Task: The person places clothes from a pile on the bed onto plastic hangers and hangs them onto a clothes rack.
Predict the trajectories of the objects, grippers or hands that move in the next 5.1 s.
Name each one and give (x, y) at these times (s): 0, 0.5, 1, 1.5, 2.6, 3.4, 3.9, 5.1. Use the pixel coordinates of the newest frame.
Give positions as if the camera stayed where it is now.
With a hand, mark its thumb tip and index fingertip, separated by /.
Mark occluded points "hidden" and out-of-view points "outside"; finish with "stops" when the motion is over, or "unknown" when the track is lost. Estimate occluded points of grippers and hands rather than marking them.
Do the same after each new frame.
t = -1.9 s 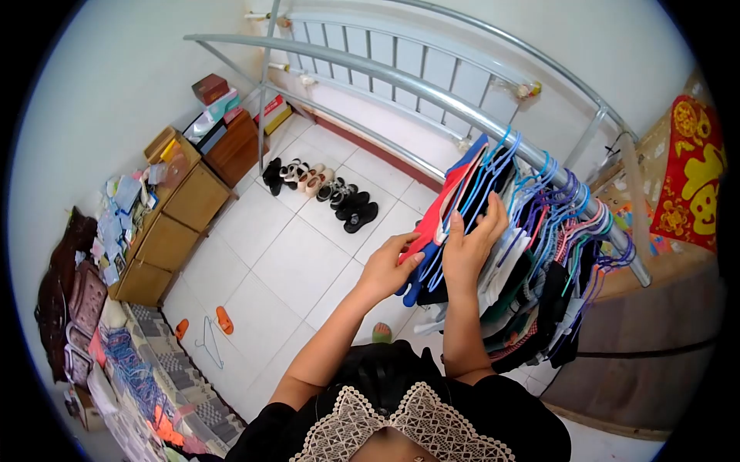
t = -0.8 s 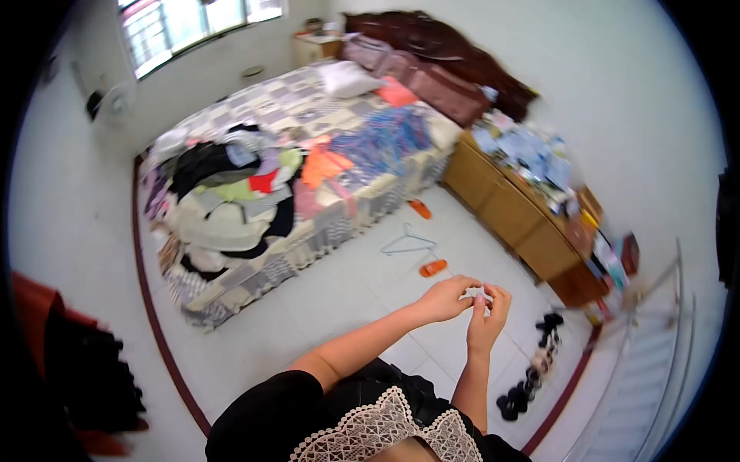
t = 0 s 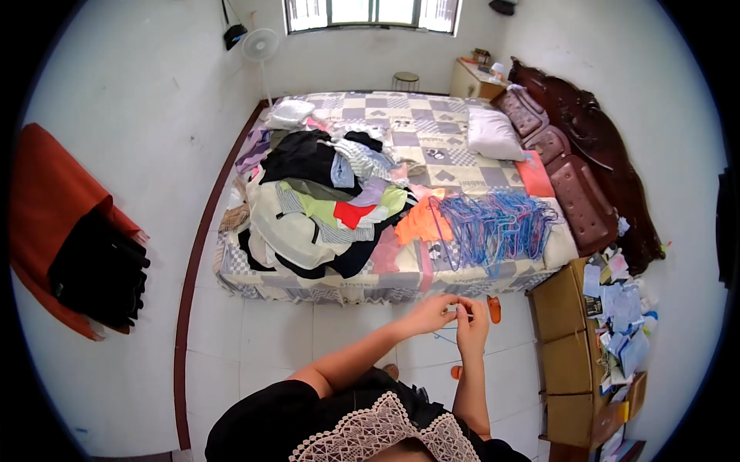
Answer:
white striped shirt: (363, 158) (363, 158) (363, 158) (374, 117) (406, 185) (398, 168) (388, 178) (417, 175)
left hand: (455, 314)/(458, 303) (409, 233)/(409, 229) (364, 171)/(363, 171) (390, 114)/(394, 112) (410, 139)/(407, 144) (396, 152)/(396, 151) (370, 137)/(371, 133) (404, 148)/(403, 152)
right hand: (461, 307)/(460, 300) (448, 251)/(448, 247) (413, 190)/(413, 188) (404, 142)/(414, 132) (409, 150)/(409, 147) (415, 139)/(418, 133) (423, 171)/(421, 166) (454, 221)/(454, 222)

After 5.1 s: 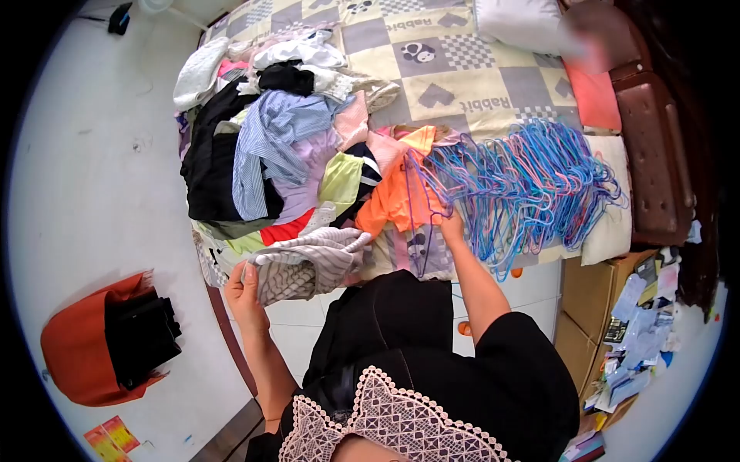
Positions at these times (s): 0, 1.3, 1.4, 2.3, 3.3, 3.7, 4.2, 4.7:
white striped shirt: (310, 263) (339, 184) (341, 190) (422, 85) (429, 134) (393, 19) (423, 94) (423, 94)
light blue plastic hanger: hidden (358, 247) (333, 246) (376, 144) (398, 84) (343, 75) hidden hidden
left hand: (248, 267)/(256, 260) (243, 179)/(251, 166) (251, 183)/(258, 167) (311, 259)/(302, 227) (263, 224)/(256, 214) (276, 221)/(268, 207) (245, 203)/(248, 192) (284, 199)/(283, 190)
right hand: (440, 215)/(441, 211) (399, 278)/(399, 258) (368, 288)/(369, 267) (352, 141)/(343, 127) (390, 89)/(393, 80) (354, 87)/(336, 77) (323, 198)/(328, 187) (289, 183)/(297, 169)

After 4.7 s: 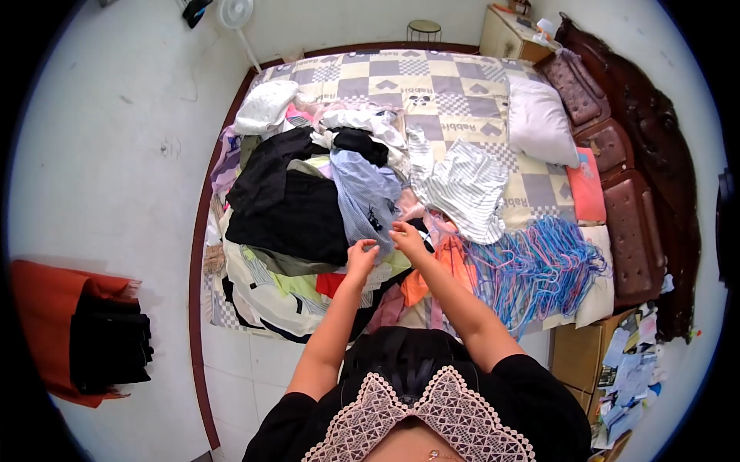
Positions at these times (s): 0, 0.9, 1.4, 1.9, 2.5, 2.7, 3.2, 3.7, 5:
blue striped shirt: (367, 202) (376, 204) (400, 285) (405, 284) (421, 282) (417, 285) (383, 294) (411, 280) (379, 272)
light blue plastic hanger: hidden hidden hidden hidden hidden hidden hidden (465, 264) (432, 302)
left hand: (376, 246)/(373, 238) (354, 225)/(364, 222) (382, 221)/(382, 192) (382, 235)/(381, 207) (370, 262)/(378, 251) (351, 273)/(354, 266) (295, 273)/(297, 256) (362, 250)/(359, 233) (337, 217)/(352, 208)
right hand: (388, 232)/(391, 224) (420, 265)/(435, 239) (412, 256)/(419, 223) (402, 271)/(401, 258) (453, 259)/(454, 253) (458, 280)/(458, 280) (468, 305)/(472, 304) (483, 274)/(486, 275) (481, 299)/(474, 297)

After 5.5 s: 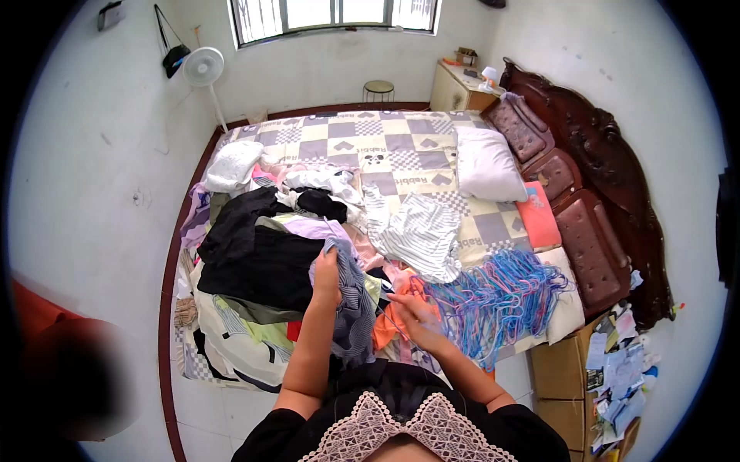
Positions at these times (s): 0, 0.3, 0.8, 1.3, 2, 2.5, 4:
blue striped shirt: (351, 303) (340, 309) (368, 293) (373, 300) (419, 234) (426, 292) (422, 227)
light blue plastic hanger: (395, 300) (395, 307) (397, 294) (415, 291) (472, 191) (450, 216) hidden
left hand: (325, 245)/(338, 244) (314, 241)/(311, 228) (360, 247)/(368, 229) (379, 253)/(385, 233) (375, 280)/(369, 263) (403, 285)/(391, 270) (309, 311)/(304, 308)
right hand: (401, 311)/(392, 304) (409, 307)/(399, 303) (404, 282)/(393, 281) (409, 279)/(398, 278) (478, 189)/(474, 184) (438, 220)/(434, 212) (405, 249)/(398, 239)

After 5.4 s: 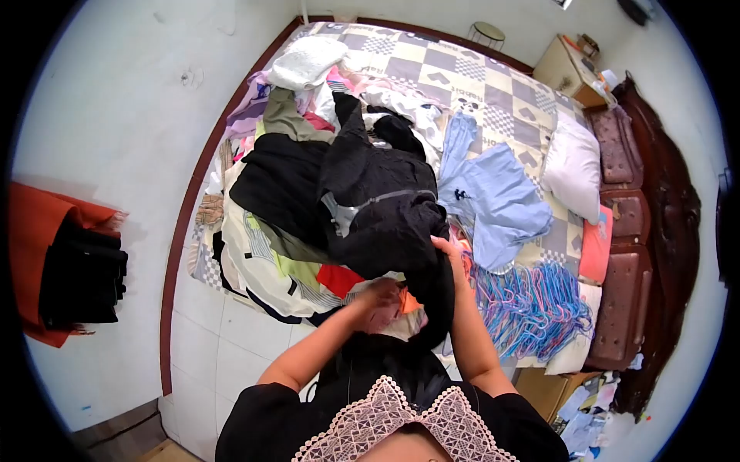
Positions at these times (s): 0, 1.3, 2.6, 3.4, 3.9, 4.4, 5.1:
black zippered jacket: (382, 208) (421, 318) (448, 315) (449, 275) (501, 222) (539, 244) (501, 297)
purple plastic hanger: (457, 295) (457, 295) (499, 302) (511, 311) (522, 322) (555, 268) (590, 310)
left hand: (390, 286)/(401, 287) (376, 282)/(381, 275) (437, 291)/(443, 279) (504, 324)/(527, 319) (455, 281)/(472, 259) (463, 307)/(466, 287) (410, 240)/(403, 228)
right hand: (429, 241)/(414, 237) (454, 336)/(449, 331) (517, 329)/(515, 324) (486, 313)/(488, 304) (544, 301)/(540, 321) (569, 239)/(566, 256) (592, 315)/(587, 316)

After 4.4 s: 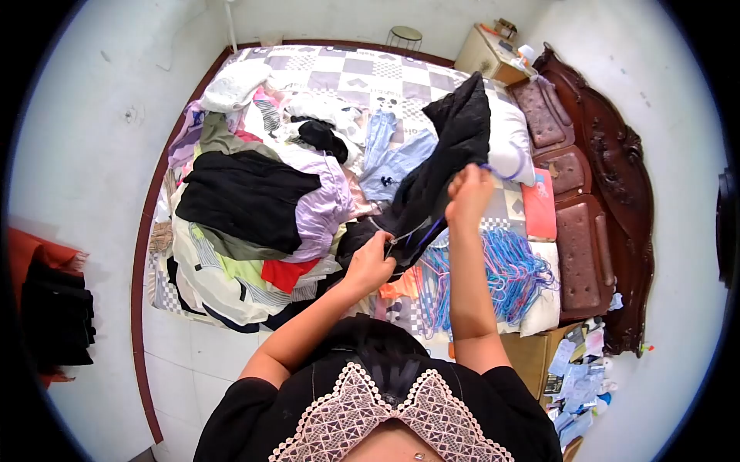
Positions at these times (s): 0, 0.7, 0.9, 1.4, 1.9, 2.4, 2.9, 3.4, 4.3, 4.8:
white striped shirt: hidden hidden hidden hidden hidden hidden (479, 130) (497, 335) outside outside
blue striped shirt: (391, 159) (391, 159) (391, 159) (391, 159) (391, 159) (446, 132) (484, 65) (509, 296) hidden hidden
black zippered jacket: (437, 173) (413, 229) (383, 242) (342, 257) (338, 259) (345, 246) (375, 260) (393, 366) outside outside
light blue plastic hanger: hidden hidden hidden hidden hidden (390, 214) (516, 119) (579, 314) outside outside
light blue plastic hanger: hidden hidden hidden hidden hidden (388, 208) (511, 102) (581, 294) outside outside
purple plastic hanger: (465, 196) (509, 218) (445, 244) (345, 259) (331, 255) (335, 236) (386, 258) (405, 398) outside outside
left hand: (388, 258)/(387, 239) (321, 199)/(313, 190) (353, 236)/(341, 197) (325, 266)/(330, 278) (302, 271)/(305, 292) (315, 256)/(316, 276) (361, 260)/(357, 282) (400, 388)/(394, 389) outside unknown
right hand: (468, 165)/(470, 180) (512, 220)/(508, 224) (445, 242)/(442, 241) (358, 277)/(354, 272) (397, 242)/(396, 239) (404, 232)/(402, 224) (523, 137)/(525, 133) (565, 339)/(565, 331) outside outside

